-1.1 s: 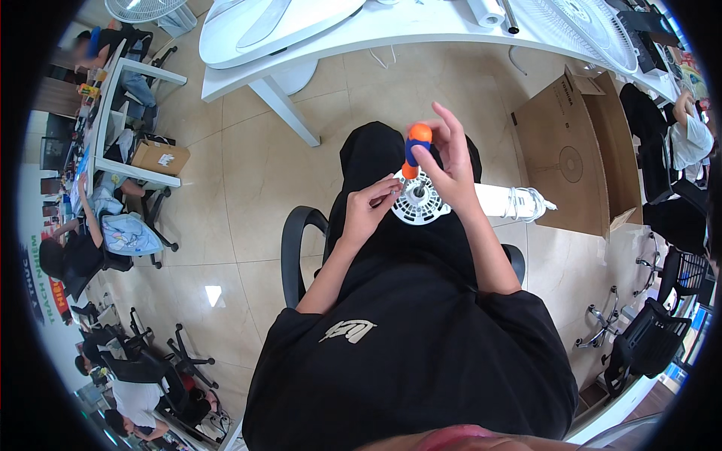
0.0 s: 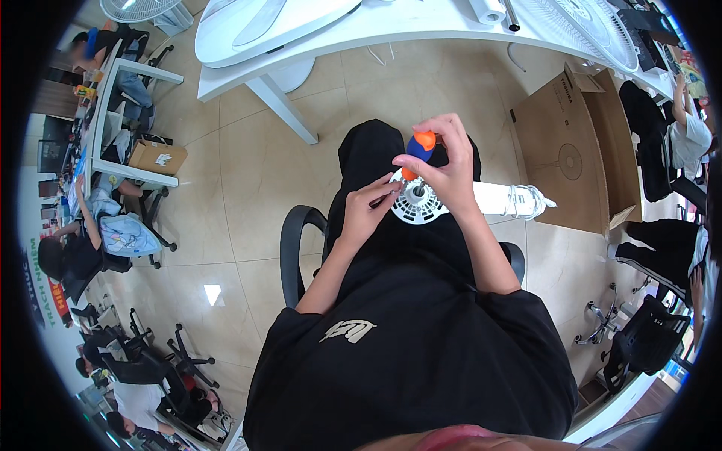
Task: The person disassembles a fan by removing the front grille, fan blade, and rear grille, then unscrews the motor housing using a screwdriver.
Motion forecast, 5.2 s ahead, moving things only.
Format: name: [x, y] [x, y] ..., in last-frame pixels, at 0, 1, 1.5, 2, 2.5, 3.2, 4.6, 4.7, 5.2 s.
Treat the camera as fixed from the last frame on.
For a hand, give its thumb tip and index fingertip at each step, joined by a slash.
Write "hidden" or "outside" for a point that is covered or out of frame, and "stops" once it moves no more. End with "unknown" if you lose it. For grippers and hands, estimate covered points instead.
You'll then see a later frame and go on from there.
right hand: [406, 150]/[414, 124] [423, 144]/[416, 116] [423, 150]/[419, 124] [427, 150]/[427, 125] [424, 152]/[424, 126] [421, 154]/[421, 129] [413, 161]/[416, 137] stops

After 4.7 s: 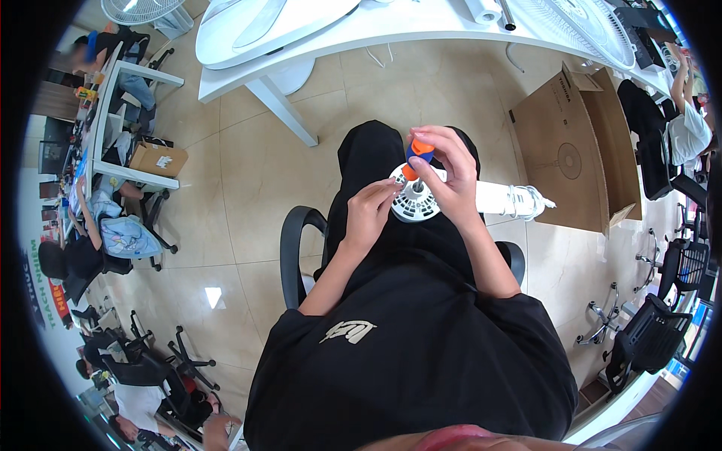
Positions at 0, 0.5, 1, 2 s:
orange and blue screwdriver: [419, 157] [417, 157] [411, 159] [399, 162]
left hand: [395, 193]/[398, 185] [395, 193]/[397, 186] [396, 194]/[397, 187] [383, 193]/[381, 183]

